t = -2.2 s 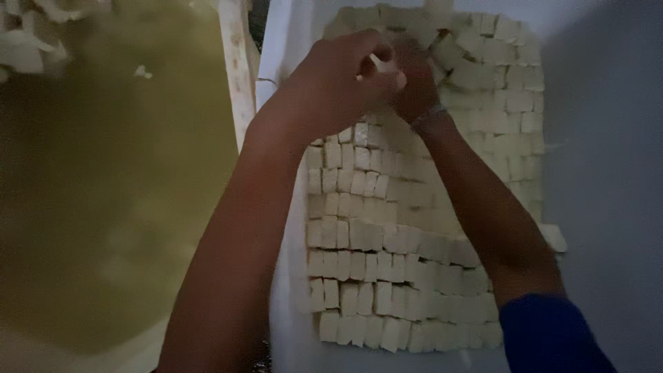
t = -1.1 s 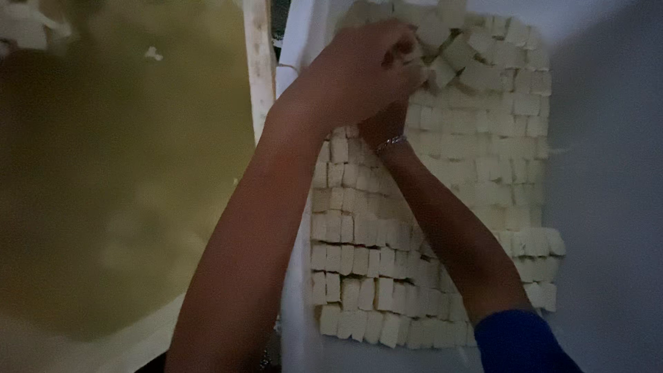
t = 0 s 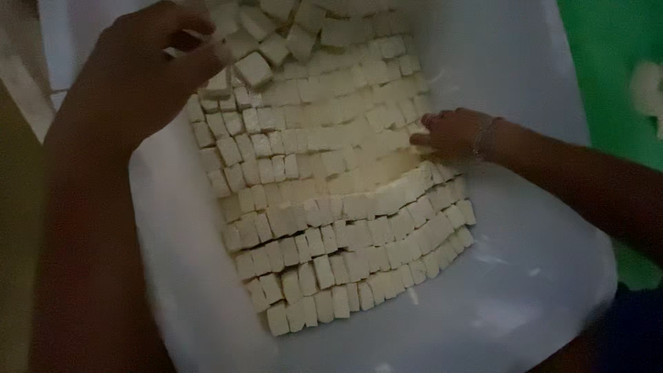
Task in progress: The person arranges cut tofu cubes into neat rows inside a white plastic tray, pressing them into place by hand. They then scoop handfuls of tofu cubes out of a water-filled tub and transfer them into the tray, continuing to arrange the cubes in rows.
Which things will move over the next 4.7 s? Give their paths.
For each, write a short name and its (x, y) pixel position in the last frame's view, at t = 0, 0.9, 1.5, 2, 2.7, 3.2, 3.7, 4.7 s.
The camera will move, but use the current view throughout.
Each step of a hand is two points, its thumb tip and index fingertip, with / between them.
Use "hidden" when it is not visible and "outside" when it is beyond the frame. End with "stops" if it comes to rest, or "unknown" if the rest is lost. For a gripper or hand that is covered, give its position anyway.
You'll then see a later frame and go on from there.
small stack of tofu cubes: (287, 82) (407, 154) (401, 128) stops
small stack of tofu cubes: hidden hidden outside outside outside outside (295, 55) (373, 173)
left hand: (223, 50)/(204, 22) (231, 55)/(216, 32) (229, 62)/(215, 45) (232, 67)/(219, 45) (233, 60)/(219, 39) (238, 58)/(225, 35) (233, 54)/(218, 34) (233, 49)/(217, 26)
right hand: (430, 159)/(414, 143) (414, 159)/(412, 142) (336, 16)/outside (315, 3)/outside (305, 10)/outside (253, 19)/outside (329, 45)/(327, 21) (403, 188)/(371, 172)

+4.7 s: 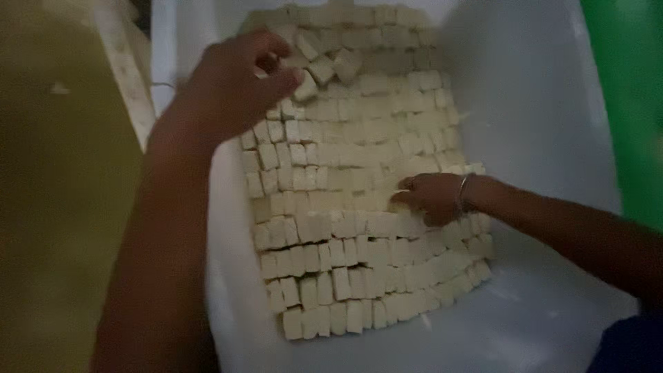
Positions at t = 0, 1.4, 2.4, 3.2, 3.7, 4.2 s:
small stack of tofu cubes: hidden (322, 57) (278, 34) (305, 105) (330, 170) (368, 206)
left hand: (298, 73)/(284, 51) (298, 63)/(290, 43) (243, 3)/(252, 5) (260, 1)/(256, 16) (240, 30)/(233, 32) unknown
right hand: (424, 217)/(394, 197) (321, 63)/(337, 43) (278, 56)/(264, 7) (263, 107)/(250, 72) (348, 178)/(322, 147) (388, 204)/(353, 195)

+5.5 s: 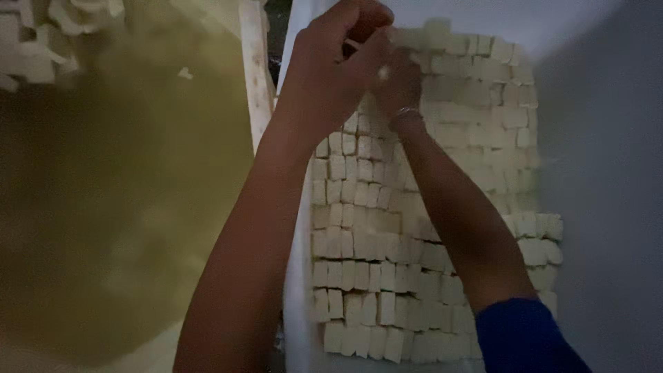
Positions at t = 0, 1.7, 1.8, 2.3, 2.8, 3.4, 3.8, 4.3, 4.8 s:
small stack of tofu cubes: (383, 74) hidden (429, 63) (381, 217) hidden hidden hidden hidden hidden
left hand: (385, 34)/(387, 14) (386, 59)/(380, 70) (388, 49)/(383, 47) (393, 34)/(375, 56) (407, 0)/outside (19, 69)/(18, 75) (75, 0)/outside (161, 102)/(128, 81) outside
right hand: (358, 62)/(382, 46) (431, 49)/(472, 14) (407, 90)/(436, 43) (399, 226)/(372, 206) (392, 194)/(371, 171) (193, 76)/(203, 74) (211, 110)/(226, 96) (227, 107)/(242, 97) (228, 108)/(244, 100)

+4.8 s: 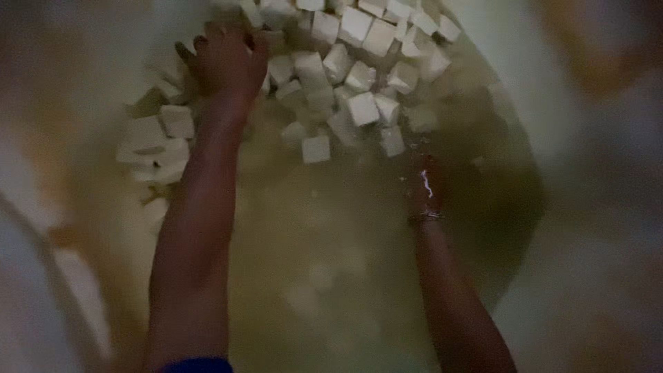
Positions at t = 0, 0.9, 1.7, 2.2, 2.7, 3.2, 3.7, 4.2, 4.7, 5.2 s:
handful of wet tofu cubes: hidden (379, 139) (380, 143) (387, 158) (391, 162) (418, 152) (509, 121) (628, 340) outside outside
left hand: (260, 32)/(239, 31) (368, 98)/(354, 97) (372, 108)/(362, 107) (395, 109)/(390, 110) (397, 117)/(387, 115) (415, 108)/(421, 112) (486, 52)/(477, 49) outside/(632, 291) outside outside
right hand: (419, 163)/(431, 156) (426, 157)/(432, 152) (420, 139)/(423, 134) (417, 136)/(418, 131) (417, 130)/(417, 125) (432, 120)/(429, 111) (586, 97)/(543, 71) outside/(621, 290) outside outside

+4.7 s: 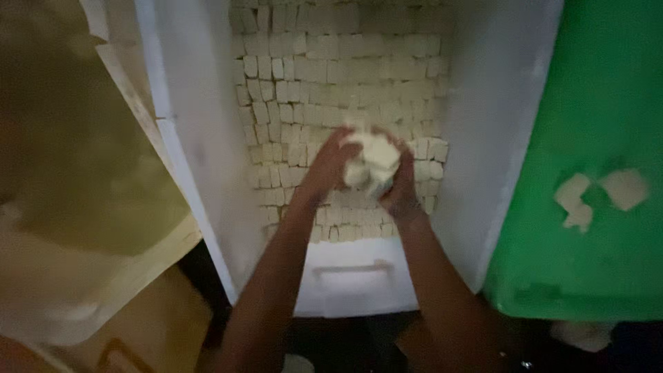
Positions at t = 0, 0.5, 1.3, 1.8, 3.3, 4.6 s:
handful of wet tofu cubes: (370, 164) (370, 208) (372, 190) stops
handful of wet tofu cubes: hidden hidden hidden hidden (212, 184) (214, 237)
left hand: (364, 139)/(357, 127) (356, 199)/(353, 191) (108, 185)/(118, 204) (127, 180)/(137, 203) (145, 164)/(174, 165) (131, 205)/(179, 203)
right hand: (403, 136)/(376, 125) (401, 210)/(402, 195) (186, 102)/(220, 91) (192, 102)/(220, 100) (194, 127)/(214, 130) (246, 202)/(227, 200)

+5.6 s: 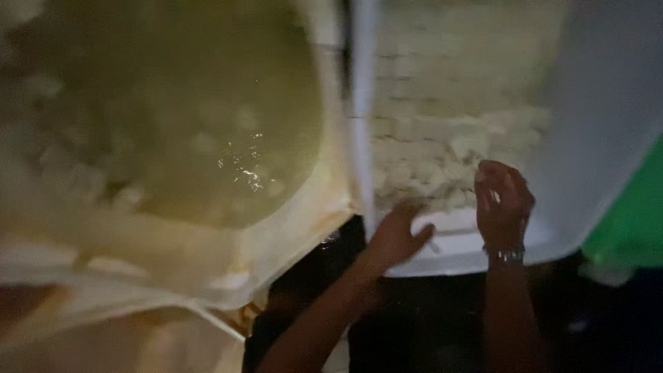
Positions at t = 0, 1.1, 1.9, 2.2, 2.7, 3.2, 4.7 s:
left hand: (436, 227)/(425, 201) (144, 166)/(121, 182) (185, 147)/(192, 157) (192, 140)/(205, 148) (211, 135)/(224, 142) (221, 124)/(235, 133) (239, 143)/(252, 155)
right hand: (478, 170)/(479, 163) (279, 65)/(285, 56) (275, 72)/(281, 65) (277, 80)/(283, 72) (265, 87)/(270, 79) (252, 86)/(257, 79) (259, 113)/(263, 108)

